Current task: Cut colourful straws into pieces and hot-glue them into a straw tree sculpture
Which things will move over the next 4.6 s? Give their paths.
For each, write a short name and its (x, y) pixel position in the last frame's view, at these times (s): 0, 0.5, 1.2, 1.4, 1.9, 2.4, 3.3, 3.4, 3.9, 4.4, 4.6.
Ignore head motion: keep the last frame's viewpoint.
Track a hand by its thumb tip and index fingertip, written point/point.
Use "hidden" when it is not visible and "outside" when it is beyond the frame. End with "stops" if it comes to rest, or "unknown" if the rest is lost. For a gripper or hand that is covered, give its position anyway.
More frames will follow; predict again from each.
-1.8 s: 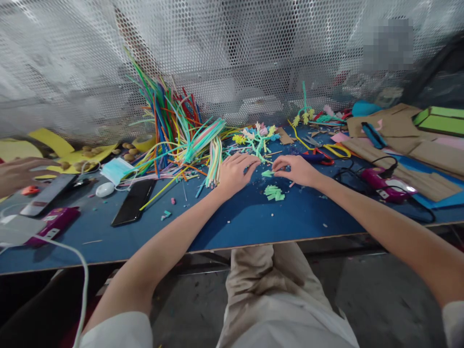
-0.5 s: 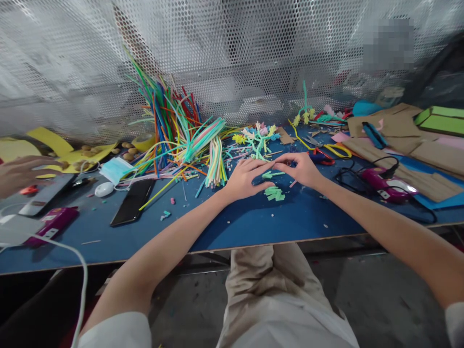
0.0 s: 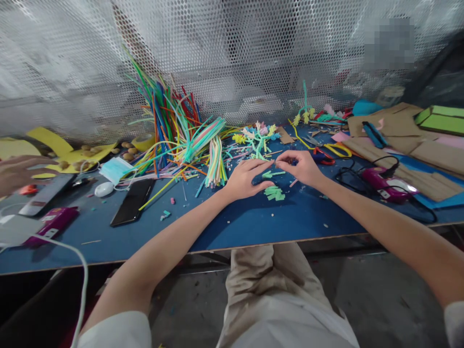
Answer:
green straw branch: (270, 175) (270, 175) (269, 175) (268, 173) (268, 163) (270, 160) (288, 175) (286, 174) (305, 211) (272, 168) (263, 159)
blue hot glue gun: (316, 158) (316, 158) (316, 158) (316, 158) (316, 158) (311, 150) (304, 141) (304, 140) (309, 131) (308, 131) (309, 139)
left hand: (274, 186)/(275, 162) (264, 169)/(265, 169) (262, 171)/(262, 171) (260, 167)/(260, 168) (262, 169)/(260, 164) (260, 167)/(259, 166) (271, 180)/(274, 175) (270, 180)/(273, 175) (280, 208)/(289, 204) (260, 170)/(263, 166) (253, 163)/(253, 161)
right hand: (277, 163)/(276, 166) (279, 161)/(280, 165) (278, 175)/(278, 174) (278, 170)/(280, 172) (280, 158)/(282, 158) (288, 150)/(288, 153) unknown

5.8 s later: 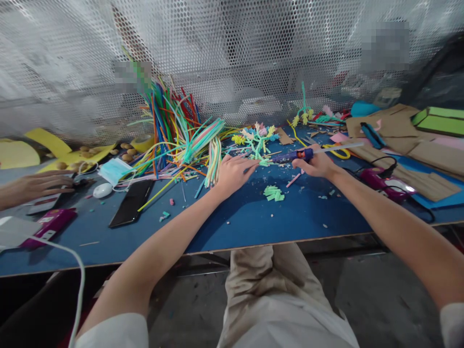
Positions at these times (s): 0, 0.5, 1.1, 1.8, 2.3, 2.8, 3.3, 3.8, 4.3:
green straw branch: (265, 162) (266, 162) (266, 162) (265, 162) (261, 154) (263, 154) stops
blue hot glue gun: (299, 156) (298, 157) (298, 156) (298, 156) (304, 148) (309, 157) stops
short pink straw piece: (294, 180) (294, 180) (294, 180) (294, 180) (294, 180) (300, 189) (321, 215) stops
left hand: (256, 166)/(259, 163) (257, 166)/(260, 163) (257, 166)/(259, 163) (257, 166)/(259, 163) (250, 158)/(251, 157) (251, 158)/(252, 156) stops
right hand: (289, 163)/(298, 168) (289, 163)/(299, 168) (290, 162)/(302, 169) (289, 163)/(306, 168) (294, 153)/(308, 157) (290, 169)/(285, 171) (274, 187)/(275, 189) (277, 179)/(275, 181) (275, 183)/(274, 185)

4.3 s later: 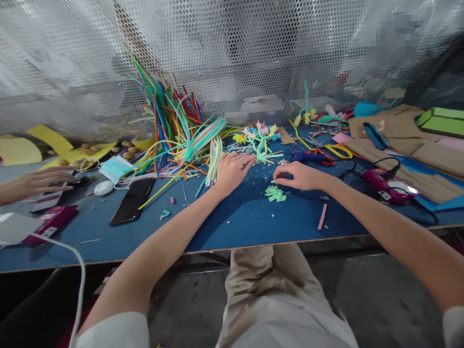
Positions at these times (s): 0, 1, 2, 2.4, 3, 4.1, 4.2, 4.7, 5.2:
blue hot glue gun: (310, 158) (310, 158) (310, 158) (310, 158) (310, 158) (310, 158) (310, 158) (301, 154) (299, 144)
small green straw piece: (273, 182) (275, 162) (272, 164) (274, 162) hidden hidden hidden hidden hidden
left hand: (254, 160)/(256, 157) (259, 165)/(262, 162) (260, 167)/(264, 164) (262, 167)/(262, 161) (262, 168)/(261, 166) (260, 167)/(260, 163) (260, 166)/(260, 163) (259, 166)/(258, 164) (255, 163)/(259, 160)
right hand: (276, 183)/(275, 184) (278, 162)/(279, 162) (277, 166)/(278, 164) (276, 165)/(278, 167) (278, 164)/(278, 168) (278, 163)/(280, 170) (278, 163)/(279, 170) (307, 155)/(303, 140) (307, 153)/(303, 141)

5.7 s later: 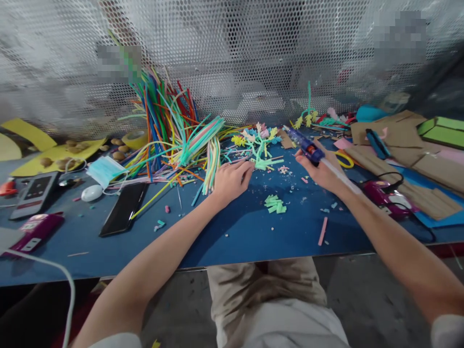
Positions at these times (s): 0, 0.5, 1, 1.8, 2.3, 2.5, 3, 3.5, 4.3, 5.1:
green straw branch: (265, 164) (268, 169) (270, 174) (268, 173) (268, 170) (268, 171) stops
blue hot glue gun: (307, 147) (304, 155) (297, 159) (291, 168) (308, 167) (305, 170) (304, 170) (305, 170) (303, 170) (301, 172)
left hand: (253, 169)/(254, 168) (254, 174)/(257, 172) (260, 178)/(259, 175) (258, 176)/(259, 173) (259, 174)/(260, 171) (259, 174)/(261, 171) (261, 176)/(262, 174) stops
right hand: (299, 156)/(300, 153) (287, 169)/(292, 163) (285, 174)/(289, 169) (283, 181)/(286, 170) (299, 177)/(306, 179) (297, 179)/(305, 180) (297, 179)/(306, 181) (297, 176)/(306, 181) (293, 176)/(308, 180) unknown

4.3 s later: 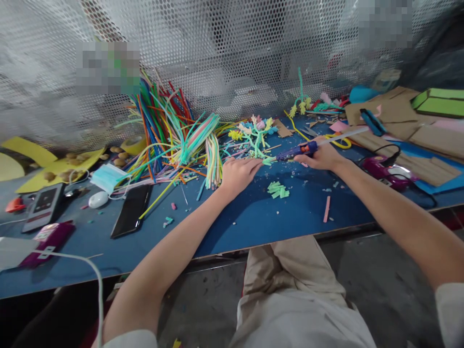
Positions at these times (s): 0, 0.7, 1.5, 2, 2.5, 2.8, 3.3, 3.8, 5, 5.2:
green straw branch: (269, 160) (269, 161) (262, 152) (264, 152) (266, 154) (266, 154) (268, 159) stops
blue hot glue gun: (300, 151) (299, 153) (297, 154) (322, 149) stops
small green straw piece: hidden hidden hidden (271, 187) (275, 175) (275, 169) (276, 159) (275, 161) hidden hidden
left hand: (261, 165)/(261, 163) (261, 165)/(262, 163) (252, 158)/(252, 155) (253, 159)/(253, 156) (255, 159)/(255, 158) (255, 160)/(255, 158) (260, 163)/(260, 161) (263, 165)/(263, 162) (262, 164)/(262, 157) (261, 164)/(262, 161)

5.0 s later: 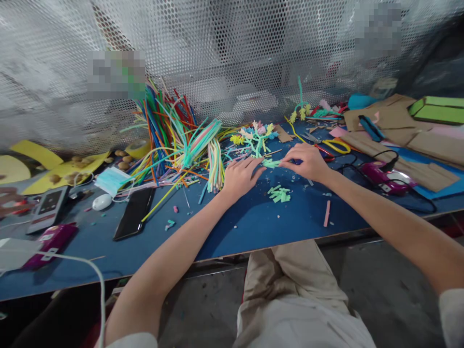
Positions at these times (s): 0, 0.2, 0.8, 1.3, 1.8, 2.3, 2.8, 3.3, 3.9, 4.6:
right hand: (279, 167)/(283, 167) (279, 168)/(283, 167) (278, 168)/(283, 166) (278, 167)/(283, 166) (277, 168)/(283, 167) (280, 168)/(279, 157) (277, 166)/(277, 158) (277, 164)/(274, 164) (278, 166)/(272, 168) (279, 166)/(277, 162)

